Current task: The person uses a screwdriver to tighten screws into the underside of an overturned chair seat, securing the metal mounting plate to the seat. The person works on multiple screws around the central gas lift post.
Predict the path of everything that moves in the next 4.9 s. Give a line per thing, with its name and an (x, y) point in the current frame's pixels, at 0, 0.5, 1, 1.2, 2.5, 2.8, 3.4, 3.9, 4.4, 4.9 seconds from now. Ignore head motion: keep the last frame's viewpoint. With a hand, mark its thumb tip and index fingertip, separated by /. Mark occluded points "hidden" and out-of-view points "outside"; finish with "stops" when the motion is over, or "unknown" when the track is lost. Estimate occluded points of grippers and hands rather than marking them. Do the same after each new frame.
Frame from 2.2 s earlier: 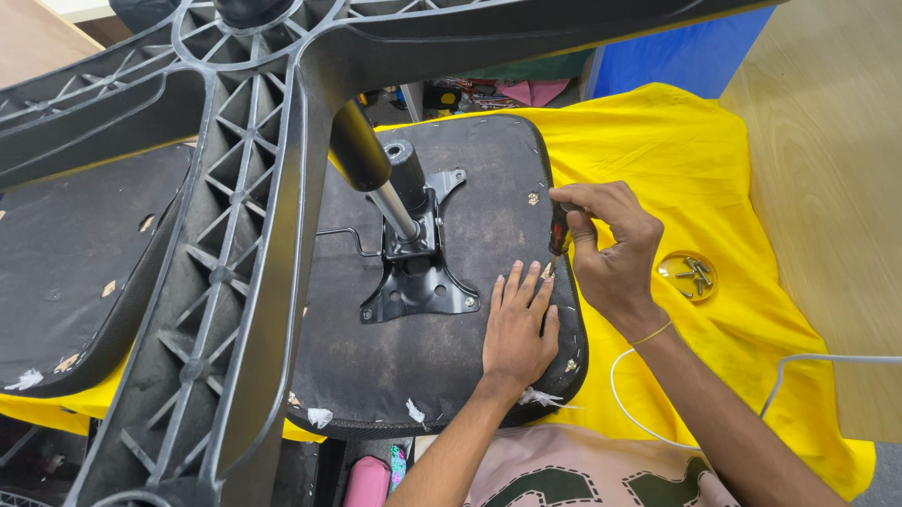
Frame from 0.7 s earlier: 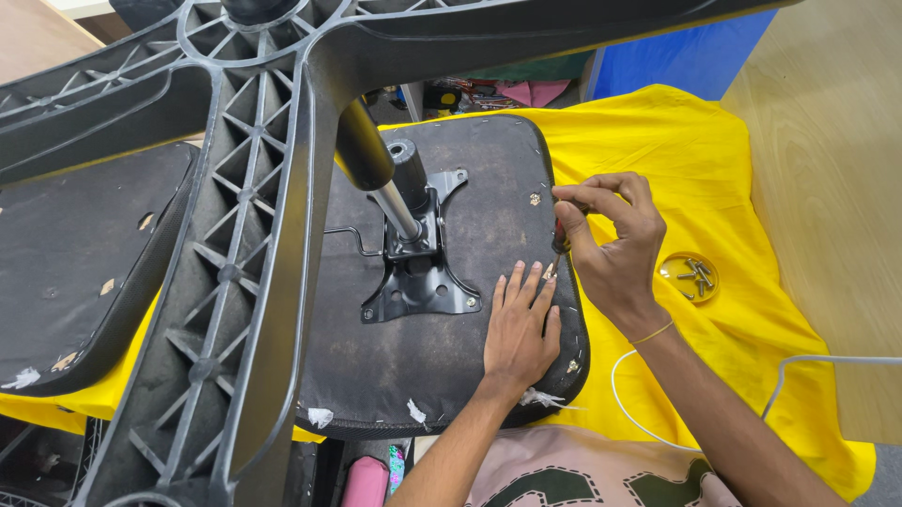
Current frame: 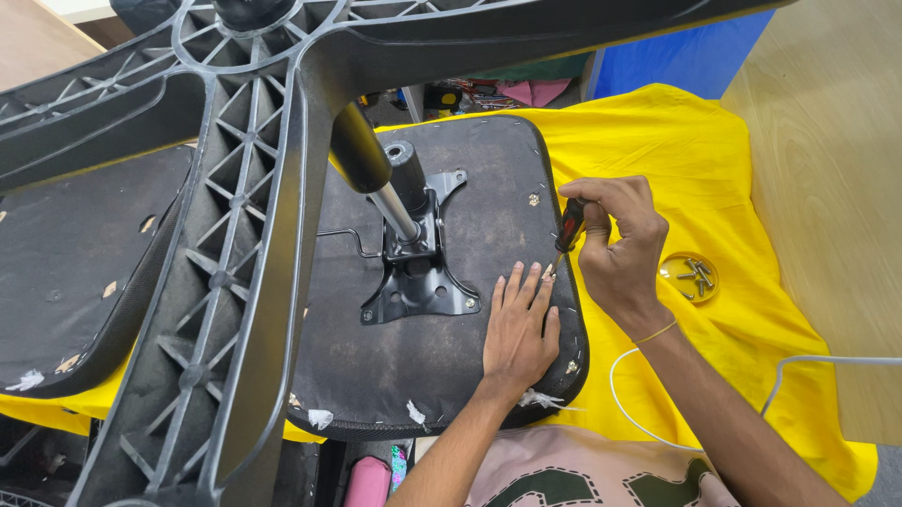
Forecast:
black and red screwdriver: (569, 227) (565, 227) (562, 230) (561, 235) (566, 229) (557, 234) (554, 237) (561, 227) stops
right hand: (584, 200)/(568, 186) (580, 206)/(561, 189) (579, 205)/(562, 190) (563, 212)/(565, 194) (579, 207)/(560, 191) (555, 214)/(551, 196) (554, 216)/(548, 197) (577, 207)/(557, 187) (574, 205)/(565, 181) (563, 213)/(558, 182)

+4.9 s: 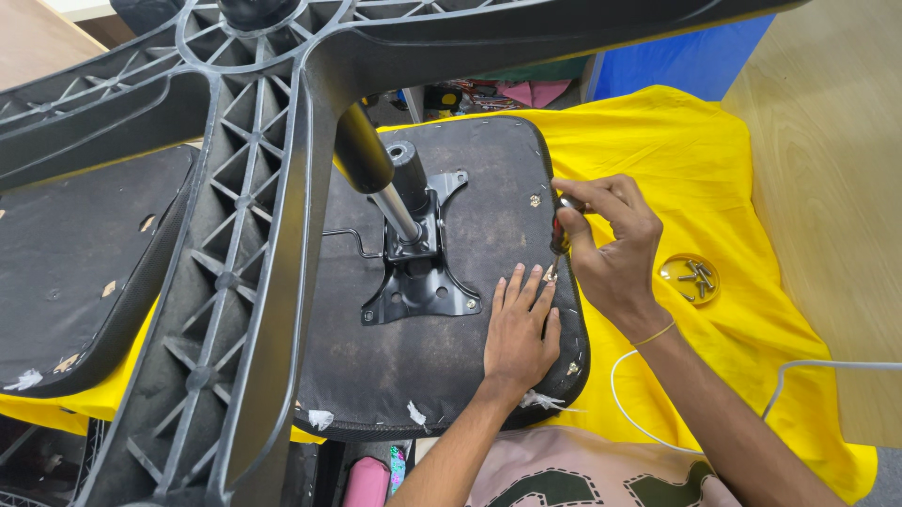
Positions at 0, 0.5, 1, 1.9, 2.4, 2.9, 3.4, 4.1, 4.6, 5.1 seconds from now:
black and red screwdriver: (560, 231) (557, 238) (562, 238) (542, 245) (542, 241) (539, 231) (534, 241) (539, 237) (557, 242) (559, 246)
left hand: (555, 312)/(549, 282) (554, 313)/(549, 282) (555, 313)/(549, 282) (554, 311)/(549, 280) (555, 314)/(549, 284) (556, 313)/(549, 283) (558, 313)/(551, 283) (557, 316)/(557, 283) (553, 316)/(553, 283) (572, 325)/(563, 293)
right hand: (564, 216)/(559, 184) (552, 211)/(555, 192) (559, 210)/(564, 197) (548, 222)/(535, 216) (541, 217)/(532, 201) (527, 222)/(522, 210) (531, 217)/(518, 200) (546, 218)/(519, 205) (560, 213)/(547, 198) (557, 215)/(548, 204)

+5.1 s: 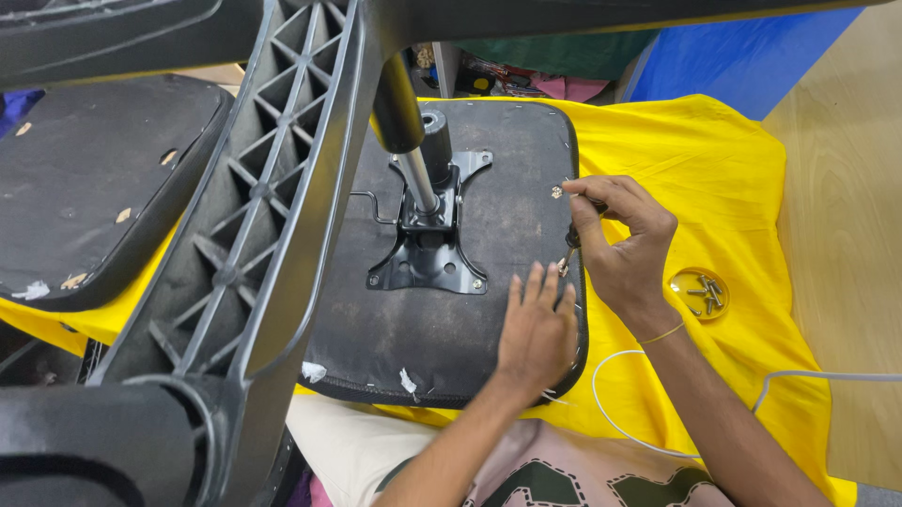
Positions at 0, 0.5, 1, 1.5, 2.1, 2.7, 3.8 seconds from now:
black and red screwdriver: (575, 230) (579, 223) (589, 205) (577, 211) (595, 217) (587, 227) (575, 225)
small metal screw: (562, 268) (563, 261) (578, 253) (574, 257) (569, 261) (566, 266) hidden
left hand: (571, 315)/(567, 283) (646, 460)/(623, 446) (684, 486)/(655, 473) (673, 502)/(629, 474) (643, 459)/(608, 438) (605, 439)/(603, 422) (664, 481)/(642, 461)
right hand: (578, 198)/(571, 186) (580, 190)/(577, 171) (573, 194)/(570, 179) (561, 206)/(560, 188) (603, 176)/(605, 158) (592, 193)/(591, 173) (558, 222)/(553, 203)

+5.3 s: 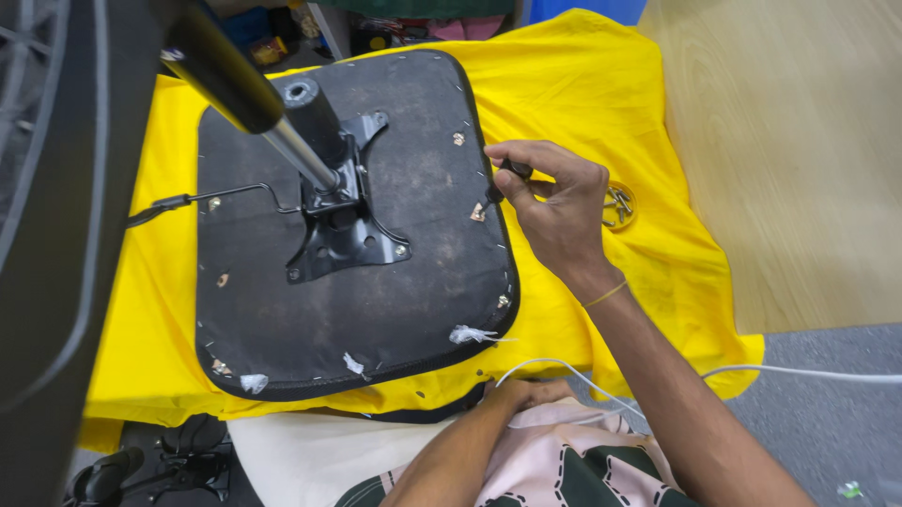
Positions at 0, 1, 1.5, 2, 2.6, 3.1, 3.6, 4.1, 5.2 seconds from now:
black and red screwdriver: (500, 184) (501, 182) (494, 182) (510, 183) (493, 188) (484, 196) (497, 191) (503, 188) (495, 184)
small metal screw: (478, 214) (480, 220) (484, 228) (479, 221) (482, 235) (483, 233) (483, 231) stops
left hand: (591, 415)/(575, 406) (591, 380)/(583, 374) (590, 385)/(583, 369) (571, 341)/(553, 339) (504, 250)/(491, 223) (492, 241)/(489, 243) (495, 241)/(489, 223) (495, 248)/(484, 224) (498, 253)/(484, 224)
right hand: (496, 175)/(491, 146) (497, 169)/(489, 137) (485, 161)/(475, 133) (505, 201)/(505, 149) (483, 206)/(482, 146) (467, 211)/(475, 156) (477, 207)/(500, 156) (496, 212)/(505, 151) (494, 212)/(493, 145)

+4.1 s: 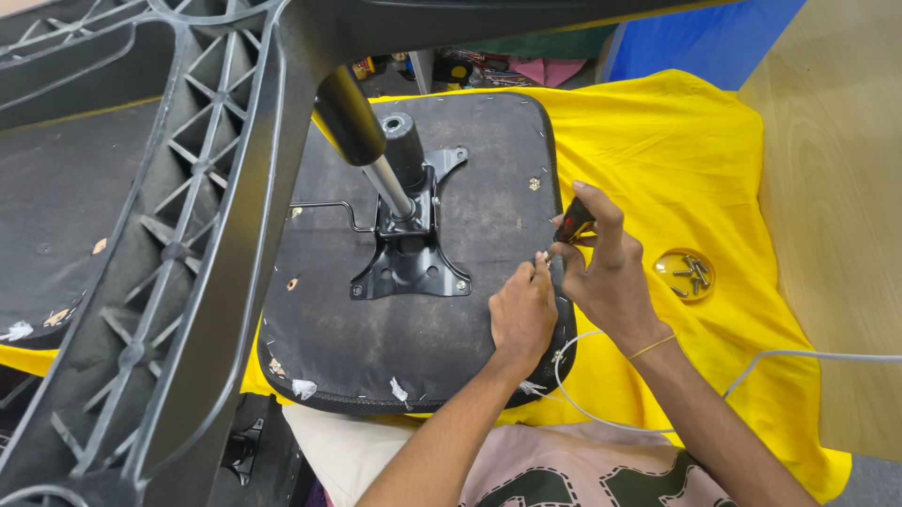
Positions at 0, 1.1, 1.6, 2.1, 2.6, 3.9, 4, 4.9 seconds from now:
black and red screwdriver: (571, 224) (563, 219) (561, 223) (545, 230) (557, 225) stops
right hand: (558, 245)/(579, 189) (556, 245)/(567, 182) (543, 244)/(570, 186) (537, 252)/(546, 198) (548, 250)/(556, 188) (532, 241)/(571, 190) stops

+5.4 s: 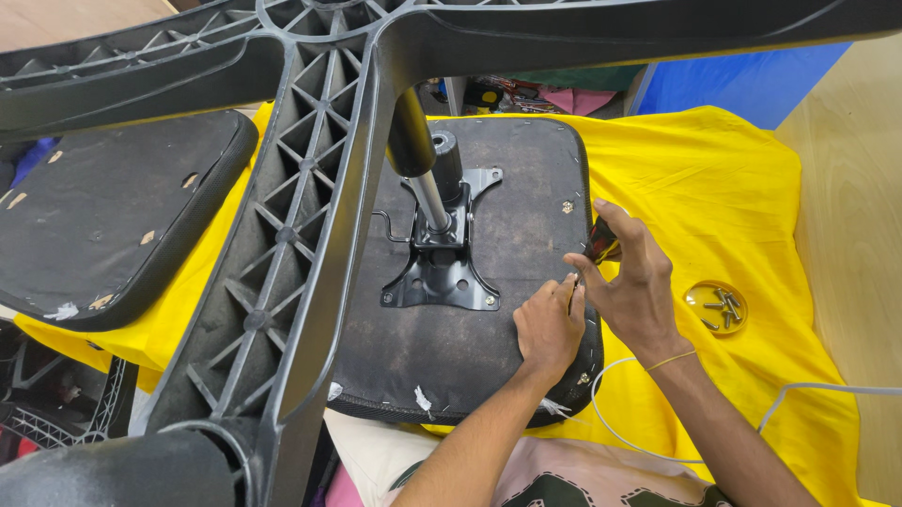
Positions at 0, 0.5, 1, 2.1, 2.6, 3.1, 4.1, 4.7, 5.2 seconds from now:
right hand: (571, 258)/(604, 206) (577, 258)/(592, 203) (570, 261)/(585, 205) (586, 262)/(593, 206) (571, 262)/(609, 206) (570, 259)/(615, 202) (564, 264)/(602, 206) (570, 266)/(605, 210) (569, 265)/(598, 216)

